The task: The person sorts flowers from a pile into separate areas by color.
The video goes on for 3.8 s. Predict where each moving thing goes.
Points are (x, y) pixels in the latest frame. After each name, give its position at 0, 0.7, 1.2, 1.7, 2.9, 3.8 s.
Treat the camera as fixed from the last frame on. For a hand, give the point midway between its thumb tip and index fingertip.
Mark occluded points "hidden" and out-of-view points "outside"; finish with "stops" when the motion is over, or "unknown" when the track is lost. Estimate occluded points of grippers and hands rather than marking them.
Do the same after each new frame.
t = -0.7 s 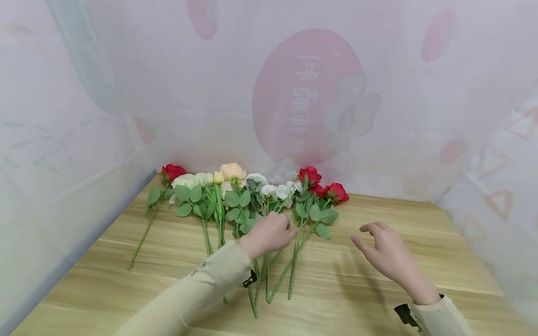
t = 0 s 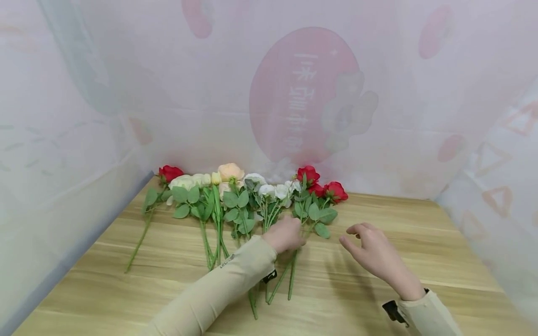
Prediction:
red rose with many leaves: (303, 211) (302, 207) (306, 194) (315, 190) (350, 184) (445, 206)
left hand: (291, 240) (286, 235) (301, 237) (314, 247) (303, 240) (276, 238)
right hand: (336, 234) (326, 230) (313, 225) (308, 231) (333, 221) (438, 234)

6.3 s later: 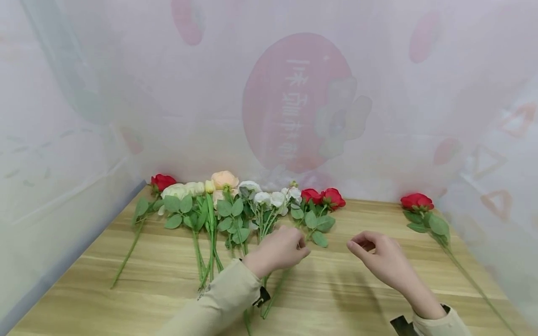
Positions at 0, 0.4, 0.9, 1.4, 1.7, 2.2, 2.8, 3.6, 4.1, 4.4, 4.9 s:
red rose with long leafy stem: (313, 230) (313, 230) (313, 229) (312, 228) (313, 223) (336, 206) (348, 200) (342, 202) (373, 207) (416, 214) (421, 222)
left hand: (296, 252) (291, 259) (284, 265) (279, 265) (285, 261) (320, 259) (336, 265) (338, 272) (293, 260) (269, 256) (265, 262)
right hand: (339, 242) (338, 243) (338, 244) (338, 246) (339, 244) (336, 235) (334, 237) (333, 244) (372, 246) (417, 249) (447, 264)

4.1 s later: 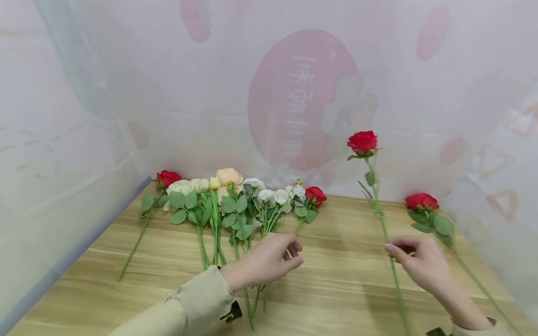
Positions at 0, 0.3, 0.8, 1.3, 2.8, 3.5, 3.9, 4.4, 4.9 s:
red rose with long leafy stem: (377, 205) (421, 213) (426, 222) (422, 229) stops
red rose with few leaves: (301, 223) (301, 223) (301, 223) (301, 223) (301, 223) (301, 224) (301, 225) (306, 224) (321, 202)
left hand: (297, 257) (273, 253) (268, 259) (266, 261) (283, 239) (275, 245) (273, 248) (284, 253) (302, 242)
right hand: (376, 245) (422, 248) (452, 264) (445, 265) (368, 237) (350, 242) (349, 242) (347, 243) (345, 239)

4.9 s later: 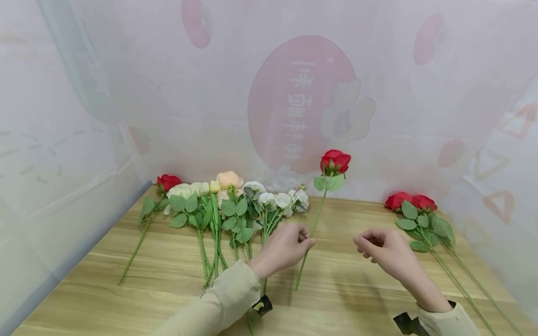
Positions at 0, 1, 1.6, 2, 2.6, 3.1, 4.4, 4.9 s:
red rose with few leaves: (322, 203) (338, 198) (343, 205) (343, 206) (357, 216) (402, 222) (437, 226) (430, 226)
left hand: (303, 244) (333, 250) (334, 257) (336, 259) (309, 247) (267, 248) (254, 254) (253, 255)
right hand: (345, 240) (331, 235) (329, 240) (329, 243) (358, 252) (411, 253) (444, 253) (435, 254)

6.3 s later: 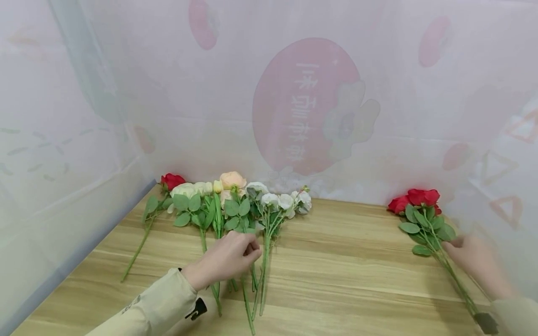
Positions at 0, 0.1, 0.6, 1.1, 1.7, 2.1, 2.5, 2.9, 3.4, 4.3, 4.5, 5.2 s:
white flower sprig: (276, 224) (276, 224) (276, 224) (276, 224) (276, 224) (277, 223) (279, 223) (284, 218) (298, 213) (330, 230) (333, 230) (342, 221)
left hand: (254, 252) (255, 248) (266, 231) (258, 241) (261, 250) (259, 249) (262, 245) (273, 240) (286, 238) (304, 268) (306, 271) (304, 265)
right hand: (435, 247) (427, 238) (367, 230) (342, 237) (338, 240) (337, 239) (336, 240) (336, 239) (328, 239) (313, 249) (314, 252) (328, 244)

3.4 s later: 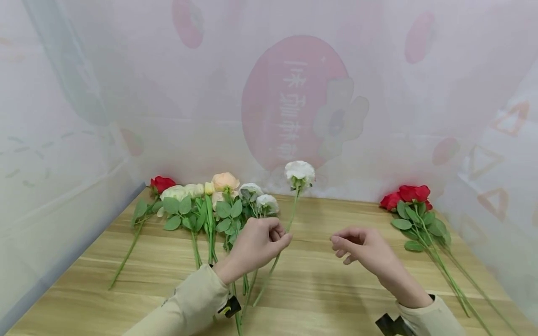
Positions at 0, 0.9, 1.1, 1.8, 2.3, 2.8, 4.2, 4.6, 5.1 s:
white flower sprig: (293, 213) (325, 229) (329, 229) (337, 219) (367, 213) (376, 227) (368, 223) stops
left hand: (281, 239) (300, 269) (302, 272) (300, 266) (281, 249) (278, 252) (245, 241) (248, 246) (250, 250)
right hand: (323, 238) (308, 249) (310, 252) (323, 243) (363, 238) (375, 244) (351, 230) (336, 239) (335, 240)

